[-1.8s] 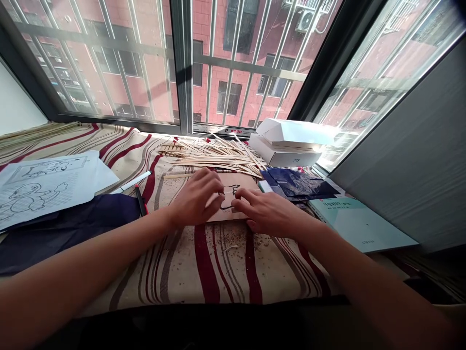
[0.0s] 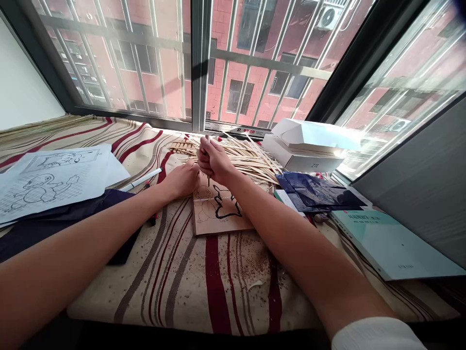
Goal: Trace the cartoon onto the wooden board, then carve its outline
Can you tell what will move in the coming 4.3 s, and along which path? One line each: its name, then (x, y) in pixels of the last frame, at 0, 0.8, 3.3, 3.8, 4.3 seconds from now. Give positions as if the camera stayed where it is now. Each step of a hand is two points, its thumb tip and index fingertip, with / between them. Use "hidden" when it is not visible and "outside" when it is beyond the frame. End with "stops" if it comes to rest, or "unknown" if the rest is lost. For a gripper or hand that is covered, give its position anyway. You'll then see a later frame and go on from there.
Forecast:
right hand: (197, 132)/(205, 149) (193, 138)/(206, 158) (183, 151)/(198, 164) (176, 158)/(195, 171) (198, 135)/(206, 155)

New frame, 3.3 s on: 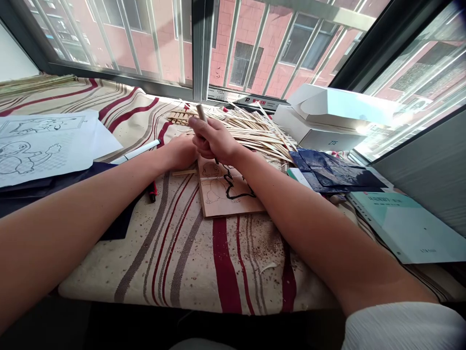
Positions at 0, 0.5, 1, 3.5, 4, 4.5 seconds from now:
carving knife with wooden handle: (208, 134) (207, 138) (219, 125) (211, 133) (212, 133) (220, 133)
right hand: (182, 115)/(201, 133) (174, 122)/(198, 142) (202, 90)/(212, 121) (184, 96)/(204, 124) (187, 89)/(204, 121) (208, 85)/(221, 121)

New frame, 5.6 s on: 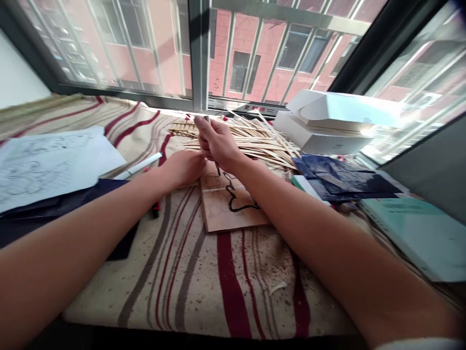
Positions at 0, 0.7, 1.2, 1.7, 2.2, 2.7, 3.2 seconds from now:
carving knife with wooden handle: hidden (220, 146) (212, 148) (207, 149) (211, 146) (219, 146) (222, 146)
left hand: (202, 165)/(203, 167) (204, 163)/(204, 166) (210, 173)/(208, 163) (210, 166)/(209, 161) (206, 160)/(206, 163) stops

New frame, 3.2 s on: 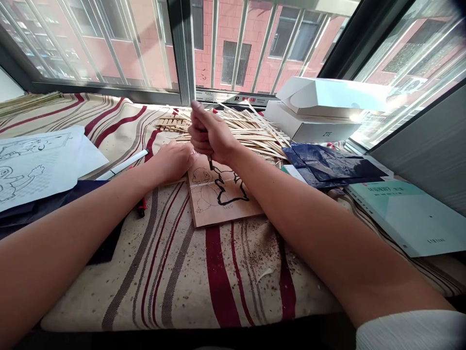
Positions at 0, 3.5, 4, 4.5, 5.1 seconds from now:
carving knife with wooden handle: (205, 139) (194, 144) (198, 142) (206, 146) (199, 141)
left hand: (193, 156)/(192, 160) (194, 157)/(189, 154) (190, 159)/(184, 161) (192, 156)/(183, 158) (191, 158)/(184, 166)
right hand: (187, 96)/(205, 127) (168, 118)/(181, 132) (174, 111)/(189, 129) (187, 105)/(203, 130) (175, 99)/(193, 125)

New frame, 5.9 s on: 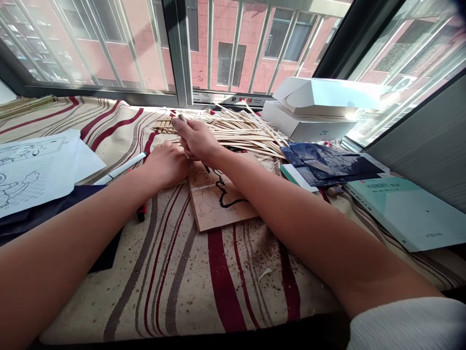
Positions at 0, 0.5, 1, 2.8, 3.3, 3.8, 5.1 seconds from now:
carving knife with wooden handle: (194, 145) (192, 146) (215, 142) (196, 147) (206, 154) (203, 142) (195, 147)
right hand: (170, 117)/(184, 131) (162, 121)/(183, 137) (190, 105)/(209, 126) (167, 114)/(186, 135) (182, 111)/(202, 134) (176, 102)/(196, 126) (166, 119)/(187, 139)

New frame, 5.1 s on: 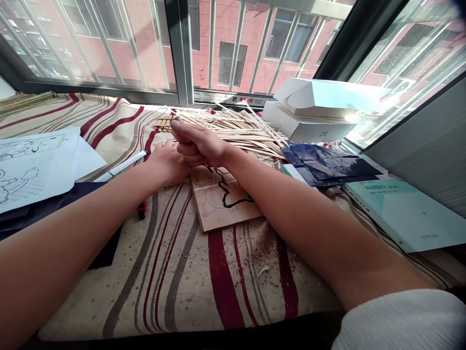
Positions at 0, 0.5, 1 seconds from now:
carving knife with wooden handle: (195, 146) (201, 145) (210, 145)
right hand: (166, 117)/(187, 137) (181, 112)/(196, 132) (194, 106)/(206, 130)

